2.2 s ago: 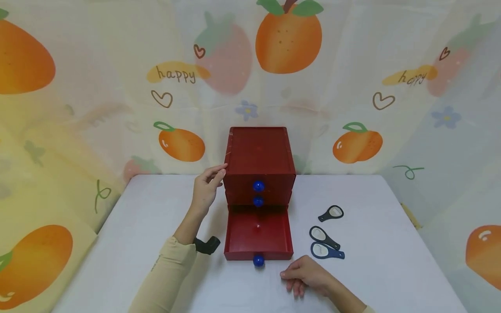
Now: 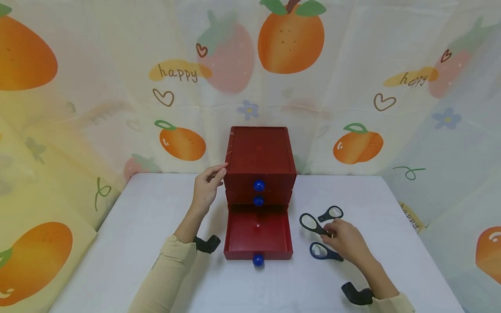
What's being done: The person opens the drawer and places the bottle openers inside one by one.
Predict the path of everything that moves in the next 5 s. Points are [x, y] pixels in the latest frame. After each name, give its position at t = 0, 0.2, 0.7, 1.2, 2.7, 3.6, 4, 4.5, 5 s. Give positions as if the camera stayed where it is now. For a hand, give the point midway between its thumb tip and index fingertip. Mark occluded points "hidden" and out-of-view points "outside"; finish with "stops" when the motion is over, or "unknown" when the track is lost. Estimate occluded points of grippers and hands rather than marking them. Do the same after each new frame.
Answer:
black bottle opener: [315, 226] [304, 223] [260, 226] [246, 239] [246, 243] stops
blue bottle opener: [326, 253] [326, 253] [326, 253] [326, 253] [326, 251] [323, 244] [315, 231] [284, 222] [258, 225]
right hand: [318, 235] [308, 231] [265, 231] [251, 242] [327, 252] [324, 250] [315, 238] [285, 228] [257, 229]

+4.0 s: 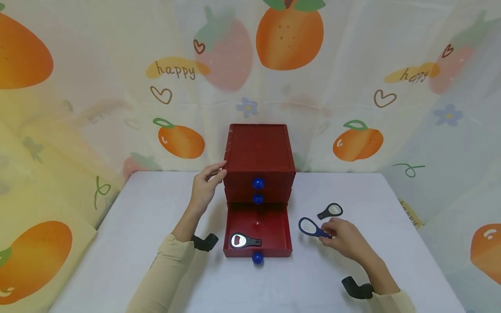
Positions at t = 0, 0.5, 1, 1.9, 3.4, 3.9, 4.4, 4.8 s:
blue bottle opener: [314, 230] [283, 220] [257, 223] [249, 224] stops
black bottle opener: [330, 211] [330, 211] [330, 211] [330, 211] [331, 207] [327, 206] [323, 207] [322, 206]
right hand: [315, 236] [284, 226] [257, 227] [255, 217] [318, 215] [326, 215] [321, 218] [320, 215]

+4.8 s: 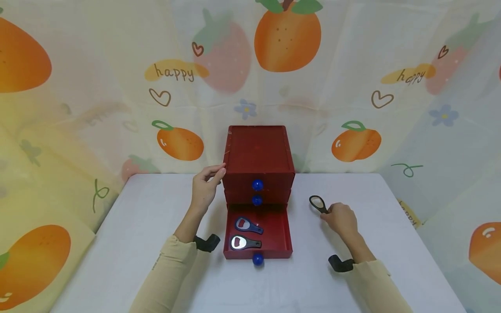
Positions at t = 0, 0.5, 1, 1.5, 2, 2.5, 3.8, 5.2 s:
black bottle opener: [321, 207] [317, 212] [304, 216] [284, 218] [270, 219] [266, 221] stops
right hand: [320, 216] [317, 221] [306, 225] [288, 228] [273, 228] [267, 228] [270, 239] [250, 257]

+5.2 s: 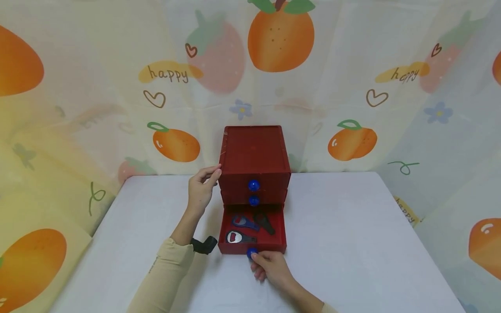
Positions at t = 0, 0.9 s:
red drawer with blue knob: [252, 231] [254, 209]
right hand: [247, 257] [248, 220]

